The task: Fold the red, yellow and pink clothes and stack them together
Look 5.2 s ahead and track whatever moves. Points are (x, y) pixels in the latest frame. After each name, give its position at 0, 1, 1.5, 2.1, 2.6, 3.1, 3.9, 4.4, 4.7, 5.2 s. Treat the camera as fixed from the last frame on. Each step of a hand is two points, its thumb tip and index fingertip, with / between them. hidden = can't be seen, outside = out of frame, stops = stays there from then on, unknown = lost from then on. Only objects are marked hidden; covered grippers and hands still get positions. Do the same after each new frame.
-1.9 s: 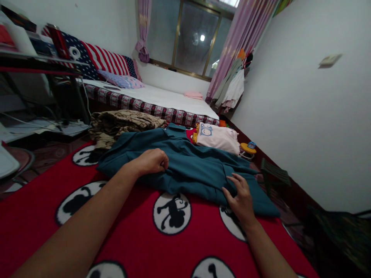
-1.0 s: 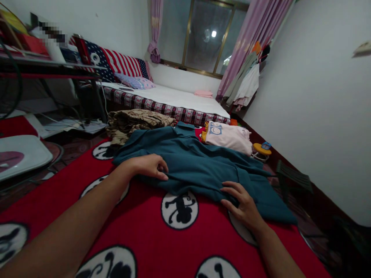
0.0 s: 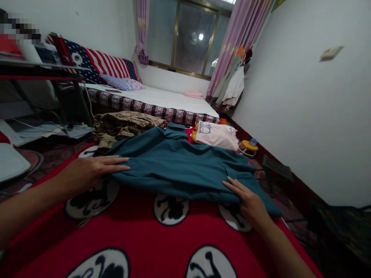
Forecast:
dark teal coat: (183, 164) (174, 171) (176, 170) (182, 176) (185, 179) (183, 179) (180, 178) (176, 180) (174, 180) (181, 180)
left hand: (98, 170)/(128, 169) (150, 199)/(172, 194) (156, 192)/(171, 193) (174, 204)/(179, 198) (177, 180)/(181, 178) (148, 143)/(150, 135) (144, 126)/(144, 121) (185, 129)/(179, 125) (188, 136)/(184, 130) (189, 103)/(190, 99)
right hand: (244, 203)/(222, 182) (264, 201)/(260, 198) (276, 204)/(271, 197) (235, 202)/(231, 187) (197, 175)/(194, 172) (199, 172)/(195, 173) stops

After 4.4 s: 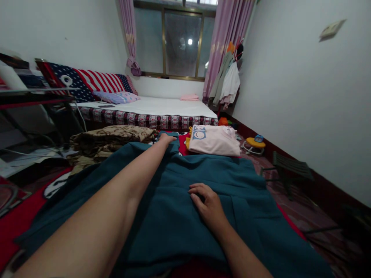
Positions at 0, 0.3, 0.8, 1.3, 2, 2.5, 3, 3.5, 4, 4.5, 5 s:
dark teal coat: (171, 199) (169, 199) (173, 203) (177, 204) (175, 204) (176, 204) (171, 212) (167, 211) (167, 210) (167, 210) (159, 221)
left hand: (176, 138)/(170, 133) (180, 144)/(176, 139) (172, 109)/(174, 104) (156, 186)/(161, 190) (170, 173)/(173, 169) (166, 169)/(171, 167) (143, 168)/(149, 166) (143, 171)/(148, 173) (138, 169)/(144, 170) (145, 163)/(150, 166) (124, 157)/(130, 149)
right hand: (193, 194)/(188, 194) (193, 194)/(188, 194) (194, 193)/(189, 193) (202, 186)/(200, 183) (221, 171)/(219, 168) (235, 169)/(235, 165) (257, 182)/(257, 180) (204, 187)/(203, 175) (233, 194)/(226, 191) (158, 234)/(134, 228) (177, 202)/(173, 207)

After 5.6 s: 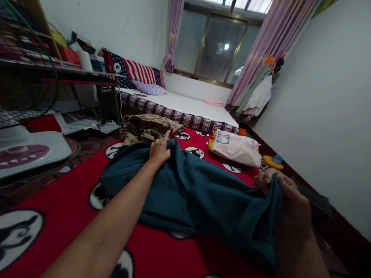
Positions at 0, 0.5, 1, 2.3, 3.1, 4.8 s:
left hand: (167, 150)/(170, 131) (158, 152)/(163, 148) (172, 154)/(178, 154) (170, 152)/(178, 139) (173, 148)/(177, 146) unknown
right hand: (275, 175)/(269, 183) (295, 180)/(293, 179) (290, 176)/(289, 181) unknown

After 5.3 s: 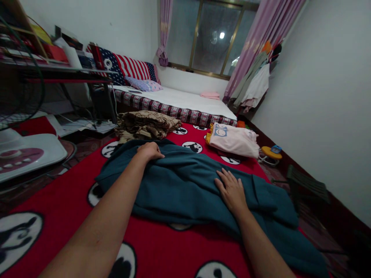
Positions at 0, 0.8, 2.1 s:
left hand: (163, 159)/(160, 157) (188, 150)/(189, 152) (210, 184)/(209, 169)
right hand: (216, 180)/(216, 172) (215, 181)/(214, 172) (229, 177)/(227, 172)

